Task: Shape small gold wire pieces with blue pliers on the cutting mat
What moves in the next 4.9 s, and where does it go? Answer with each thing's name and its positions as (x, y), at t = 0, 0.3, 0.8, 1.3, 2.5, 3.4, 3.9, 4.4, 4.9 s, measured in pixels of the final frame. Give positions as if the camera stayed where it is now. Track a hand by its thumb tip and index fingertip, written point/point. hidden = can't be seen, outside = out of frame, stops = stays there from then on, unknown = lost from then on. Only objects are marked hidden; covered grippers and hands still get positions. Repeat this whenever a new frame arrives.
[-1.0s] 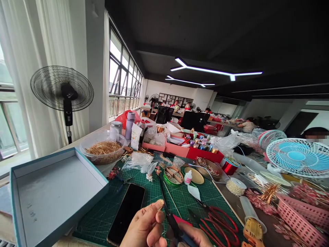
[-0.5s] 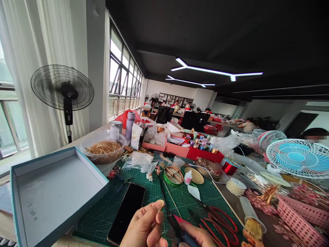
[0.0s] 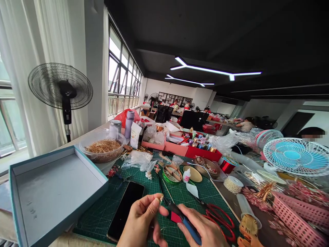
blue-handled pliers: hidden (189, 214) (191, 210) (186, 216) (185, 224) (185, 224) (187, 226) (188, 229) (188, 230)
gold wire pin with ornament: (161, 200) (163, 202) (161, 200) (164, 200) (166, 209) (164, 209) (166, 210) stops
left hand: (162, 197)/(164, 200) (152, 189)/(169, 201) (152, 192)/(170, 205) (164, 197)/(167, 200) (168, 209)/(166, 216) (168, 209)/(164, 219) (169, 210)/(166, 221) stops

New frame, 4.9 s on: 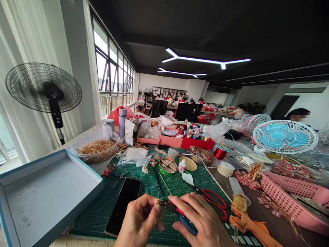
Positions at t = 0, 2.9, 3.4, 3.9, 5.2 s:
blue-handled pliers: (180, 217) hidden hidden (186, 199) (186, 199)
small zip bag of gold findings: (172, 154) (175, 153) (176, 148) (175, 144) (176, 136)
left hand: (163, 203)/(161, 212) (175, 152)/(175, 150) (176, 145)/(175, 145) (175, 143)/(176, 141) (175, 134)/(174, 135)

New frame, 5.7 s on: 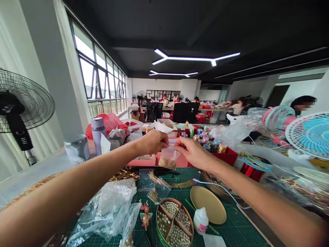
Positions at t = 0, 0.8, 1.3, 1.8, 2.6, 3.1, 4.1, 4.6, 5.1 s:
small zip bag of gold findings: (169, 158) (178, 152) (160, 146) hidden hidden hidden hidden hidden hidden
clear bag of pale gold pieces: hidden (136, 137) (138, 137) (138, 138) outside hidden hidden hidden hidden
left hand: (165, 146)/(168, 149) (146, 148)/(144, 147) (138, 134)/(136, 133) unknown
right hand: (175, 146)/(175, 150) (179, 141)/(180, 147) (158, 137)/(160, 139) (142, 138)/(143, 136) unknown

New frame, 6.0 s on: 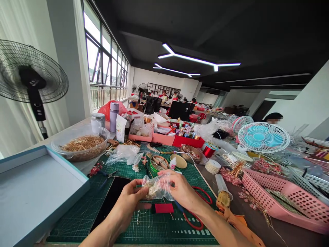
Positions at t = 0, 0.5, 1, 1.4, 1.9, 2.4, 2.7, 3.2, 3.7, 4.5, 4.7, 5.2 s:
clear bag of pale gold pieces: (157, 187) (145, 180) (140, 181) (140, 180) (144, 182) (143, 183) (143, 184) (144, 185) (145, 185) (144, 183) (145, 181) (145, 179)
left hand: (152, 185)/(149, 183) (145, 193)/(145, 170) (137, 185)/(141, 174) (135, 182)/(140, 168) (147, 169)/(149, 160) (146, 167)/(142, 160) (145, 169)/(141, 161) (145, 171)/(140, 163) (148, 172)/(142, 164) (150, 178)/(141, 166) (150, 179)/(140, 166) (151, 183)/(142, 168)
right hand: (159, 183)/(156, 187) (146, 173)/(147, 176) (143, 167)/(145, 169) (145, 164)/(146, 166) (148, 157)/(148, 161) (146, 160)/(146, 166) (146, 163)/(146, 169) (147, 166)/(148, 174) (149, 169)/(150, 177) (148, 172)/(148, 179) stops

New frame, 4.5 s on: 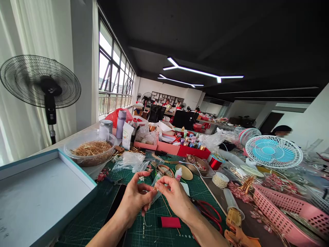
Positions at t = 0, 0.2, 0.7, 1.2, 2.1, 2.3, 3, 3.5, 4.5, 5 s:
clear bag of pale gold pieces: (154, 192) (154, 190) (154, 188) (154, 189) (153, 192) (154, 191) (151, 191) (148, 190) (152, 153) (152, 153)
small gold leaf charm: hidden hidden hidden hidden (151, 186) (146, 183) (137, 186) (134, 186) (139, 187) (153, 203)
left hand: (159, 187)/(148, 174) (158, 188)/(148, 174) (159, 192)/(150, 177) (158, 191)/(156, 193) (154, 186)/(150, 187) (149, 183)/(145, 185) (138, 186)/(135, 188) (133, 187)/(130, 189) (137, 186)/(137, 191) (159, 206)/(154, 208)
right hand: (156, 182)/(156, 189) (156, 182)/(156, 190) (155, 182)/(155, 190) (157, 184)/(157, 192) (162, 184)/(162, 186) (166, 176)/(167, 178) (158, 180)/(159, 179) (151, 175)/(152, 174) (139, 189)/(135, 184) (155, 203)/(153, 203)

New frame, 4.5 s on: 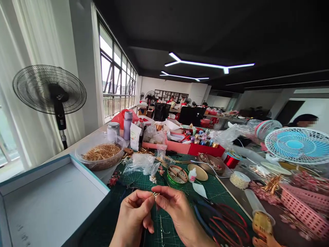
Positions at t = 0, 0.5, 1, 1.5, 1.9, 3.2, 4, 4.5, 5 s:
small gold leaf charm: (155, 194) (172, 212) (184, 225) (184, 224) (184, 227) (188, 236) (194, 246) (197, 246) (195, 245)
left hand: (154, 194)/(153, 198) (180, 217)/(174, 217) (185, 224)/(184, 220) (183, 222)/(181, 223) (182, 221)/(183, 230) (191, 236)/(190, 246) unknown
right hand: (155, 196)/(150, 191) (175, 213)/(171, 212) (187, 215)/(184, 223) (188, 218)/(183, 225) (188, 223)/(183, 228) (193, 229)/(192, 240) (197, 238)/(195, 244) outside/(192, 244) (199, 235)/(196, 244)

